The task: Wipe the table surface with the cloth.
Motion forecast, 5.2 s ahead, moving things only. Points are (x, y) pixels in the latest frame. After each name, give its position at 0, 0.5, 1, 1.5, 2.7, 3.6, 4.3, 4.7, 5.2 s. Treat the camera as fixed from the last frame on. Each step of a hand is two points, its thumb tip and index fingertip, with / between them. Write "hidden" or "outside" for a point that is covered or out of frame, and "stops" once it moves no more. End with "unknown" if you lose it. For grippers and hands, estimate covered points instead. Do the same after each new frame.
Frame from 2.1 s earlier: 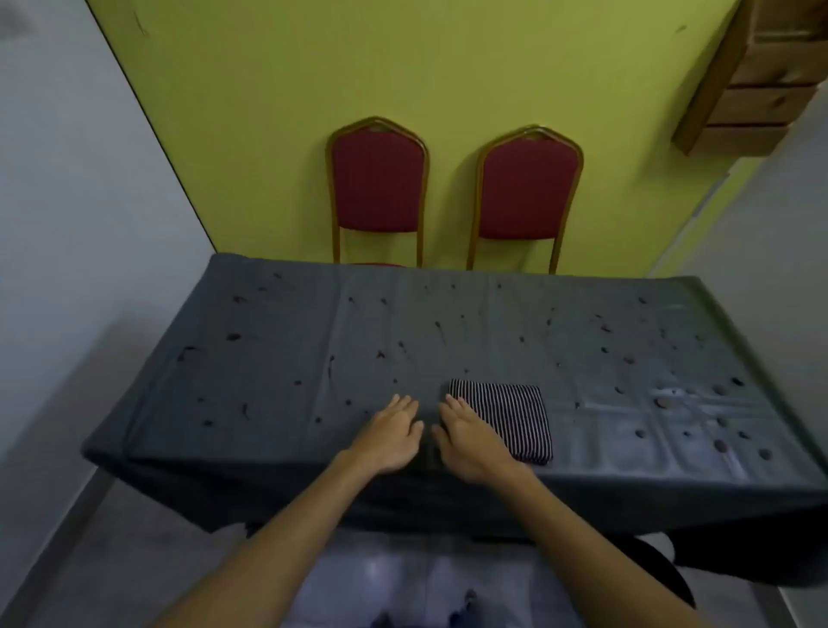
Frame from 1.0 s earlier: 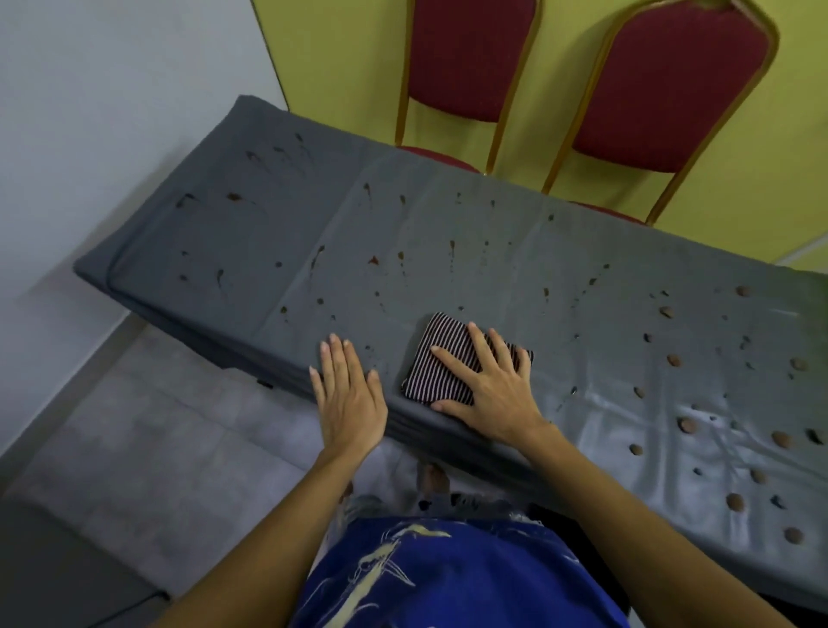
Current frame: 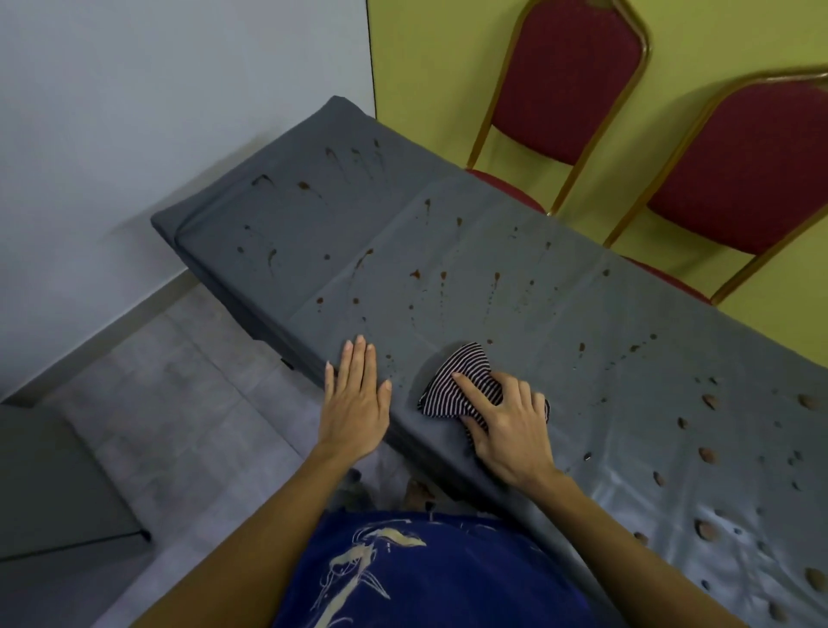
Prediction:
striped cloth: (468, 385) (456, 346) (421, 335) (358, 335) (401, 249) (361, 228) (315, 220) (225, 212) (290, 201)
left hand: (384, 381)/(365, 346) (339, 361)/(320, 331) (337, 362)/(318, 333) (335, 365)/(320, 332) (296, 334)/(277, 311) (253, 297)/(234, 278) (224, 272)/(207, 255) (207, 258)/(194, 243) (202, 260)/(191, 242)
right hand: (467, 416)/(463, 372) (455, 364)/(461, 323) (423, 356)/(418, 319) (363, 356)/(358, 319) (403, 264)/(408, 236) (362, 241)/(373, 214) (325, 249)/(324, 218) (234, 236)/(242, 208) (299, 215)/(304, 191)

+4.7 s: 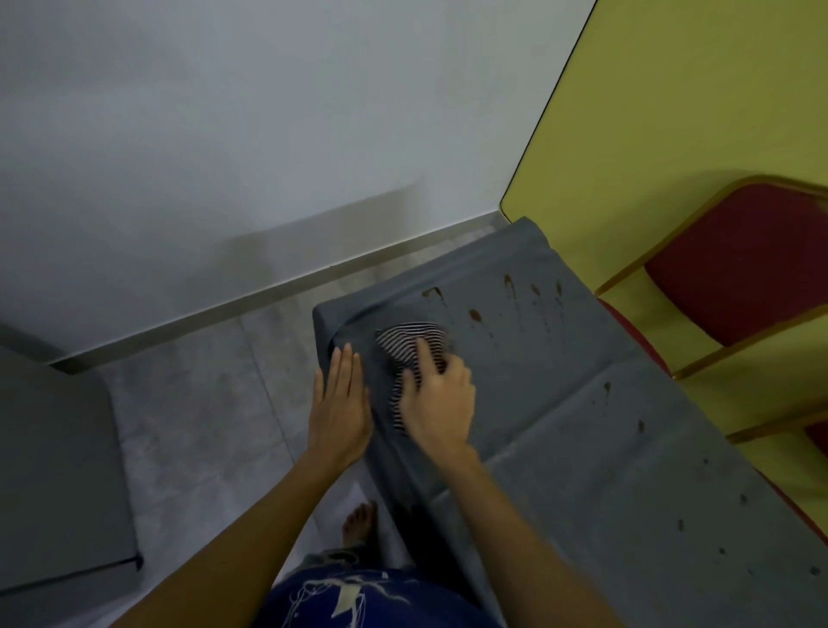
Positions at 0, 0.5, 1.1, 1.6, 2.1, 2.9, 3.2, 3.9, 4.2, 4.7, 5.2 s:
striped cloth: (414, 359) (476, 353) (421, 356) (529, 369) (409, 305) (454, 286) (513, 297) (586, 359) (499, 270) (596, 299) (556, 260)
left hand: (366, 388)/(352, 356) (361, 389)/(350, 355) (365, 392)/(352, 359) (387, 366)/(384, 330) (393, 348)/(393, 335) (395, 345)/(393, 313) (408, 338)/(414, 309) (428, 325)/(427, 302) (464, 325)/(464, 291) (475, 299)/(473, 278) (491, 298)/(488, 274)
right hand: (406, 378)/(423, 346) (473, 366)/(485, 337) (419, 383)/(422, 350) (507, 383)/(544, 350) (410, 326)/(407, 294) (452, 303)/(460, 277) (508, 305)/(528, 285) (578, 365)/(606, 355) (479, 283)/(505, 263) (591, 306)/(613, 294) (552, 272)/(565, 252)

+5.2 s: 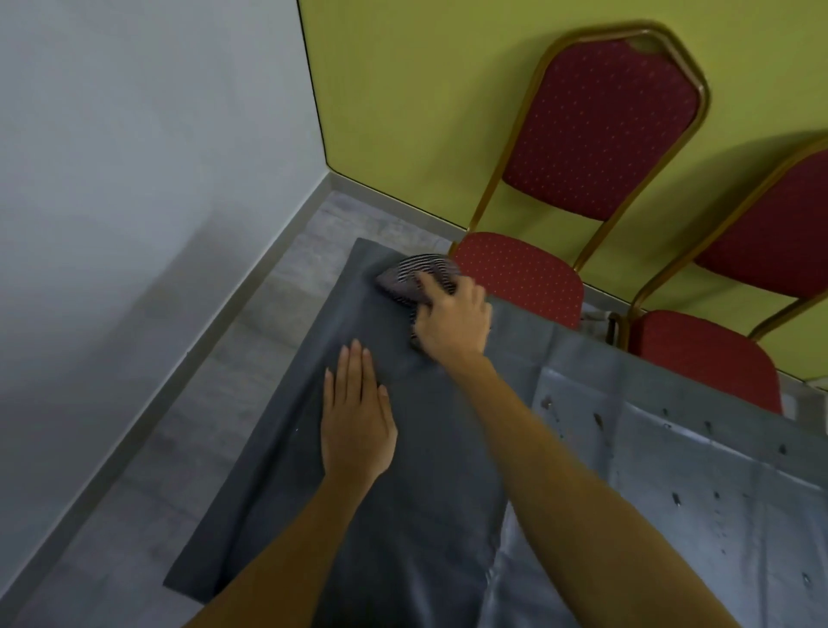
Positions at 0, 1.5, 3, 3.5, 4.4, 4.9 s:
striped cloth: (423, 287) (636, 415) (576, 519) (649, 459) (642, 454) (802, 444)
left hand: (379, 388)/(358, 354) (457, 438)/(445, 396) (456, 438)/(446, 398) (597, 489)/(576, 440) (593, 501)/(576, 451) (594, 494)/(567, 450)
right hand: (427, 305)/(427, 271) (640, 435)/(652, 401) (577, 556)/(587, 502) (648, 478)/(670, 446) (629, 495)/(633, 453) (818, 465)/(816, 436)

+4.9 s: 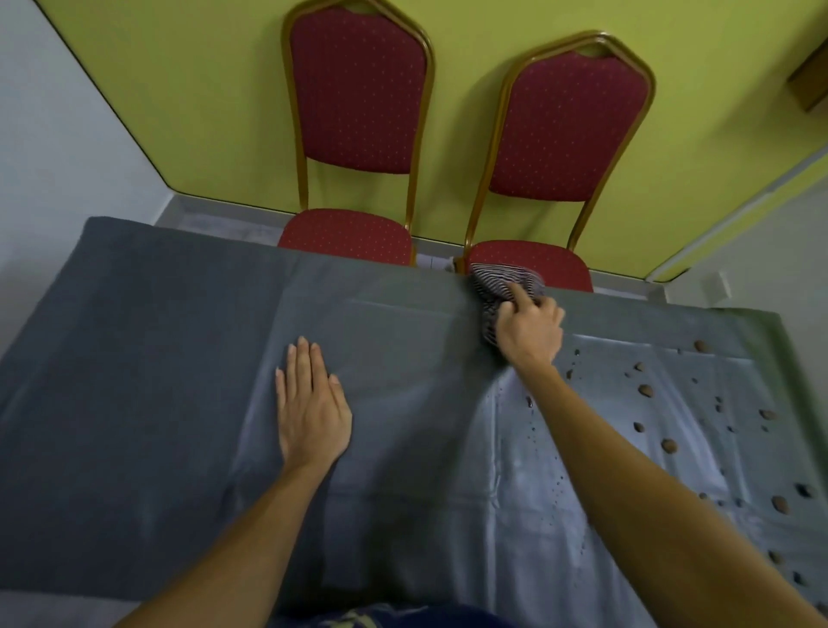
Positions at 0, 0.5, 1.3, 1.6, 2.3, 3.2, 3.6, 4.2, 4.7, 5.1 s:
striped cloth: (505, 293) (385, 326) (438, 356) (417, 363) (558, 383) (554, 442) (562, 496) (530, 554) (516, 565) (667, 575)
left hand: (327, 380)/(306, 352) (327, 382)/(306, 353) (376, 392)/(361, 352) (390, 429)/(367, 384) (382, 419)/(365, 384) (402, 439)/(383, 396) (430, 499)/(414, 451) (457, 544)/(446, 489) (456, 550)/(447, 487) (468, 541)/(450, 484)
right hand: (513, 304)/(517, 284) (350, 374)/(376, 321) (427, 384)/(445, 349) (389, 400)/(419, 361) (557, 403)/(566, 376) (556, 462)/(569, 441) (574, 537)/(574, 500) (537, 600)/(540, 558) (519, 611)/(526, 566) (680, 613)/(678, 572)

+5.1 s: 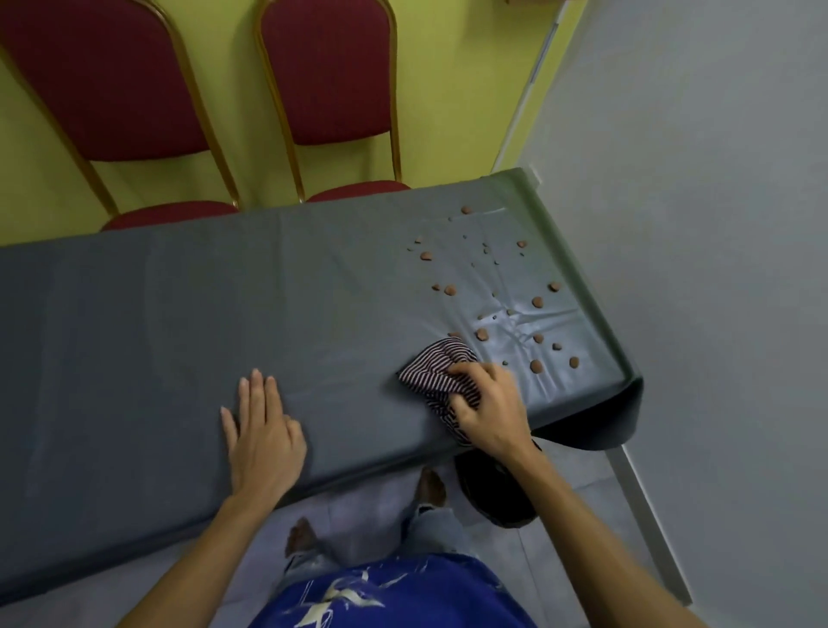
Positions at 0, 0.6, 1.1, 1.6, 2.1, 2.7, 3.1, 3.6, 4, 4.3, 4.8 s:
striped cloth: (442, 375) (409, 367) (385, 329) (428, 325) (420, 302) (383, 250) (378, 251) (425, 261) (397, 210) (445, 236) (414, 221)
left hand: (284, 417)/(264, 382) (362, 398)/(333, 362) (353, 340)/(329, 310) (336, 329)/(320, 304) (334, 301)/(316, 278) (333, 299)/(315, 277) (340, 299)/(319, 273) (342, 283)/(321, 262) (363, 262)/(340, 243) (365, 260)/(341, 244) (427, 228)/(413, 209)
right hand: (455, 396)/(451, 370) (422, 390)/(413, 343) (394, 351)/(394, 310) (428, 328)/(441, 302) (418, 305)/(434, 283) (381, 252)/(398, 235) (375, 252)/(394, 235) (425, 256)/(446, 252) (397, 207)/(413, 199) (444, 229)/(468, 230) (452, 261)/(455, 251)

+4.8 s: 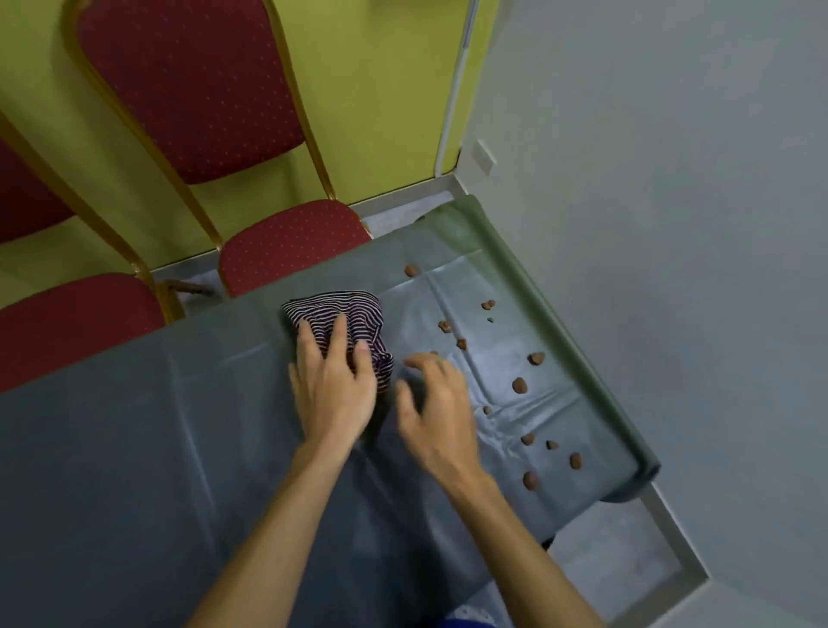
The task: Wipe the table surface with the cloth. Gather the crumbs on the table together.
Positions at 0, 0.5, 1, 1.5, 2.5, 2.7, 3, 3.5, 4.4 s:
striped cloth: (342, 331) (348, 296) (383, 249) (461, 316) (534, 314) (549, 378) (495, 307) (477, 383) (440, 406)
brown crumbs: (502, 382) (502, 382) (502, 382) (499, 402) (509, 421) (521, 445) (493, 427) (495, 443) (493, 451)
left hand: (360, 341)/(337, 311) (362, 317)/(349, 280) (395, 277)/(392, 239) (442, 340)/(469, 314) (516, 343)/(544, 320) (514, 403)/(552, 393) (464, 329)/(498, 311) (447, 416)/(479, 387) (429, 454)/(449, 415)
right hand: (403, 384)/(404, 364) (479, 458)/(481, 427) (411, 481)/(420, 439) (413, 484)/(422, 444) (463, 509)/(466, 481) (462, 511)/(465, 481) (463, 511)/(466, 482) (462, 522)/(463, 482) (532, 536)/(522, 498)

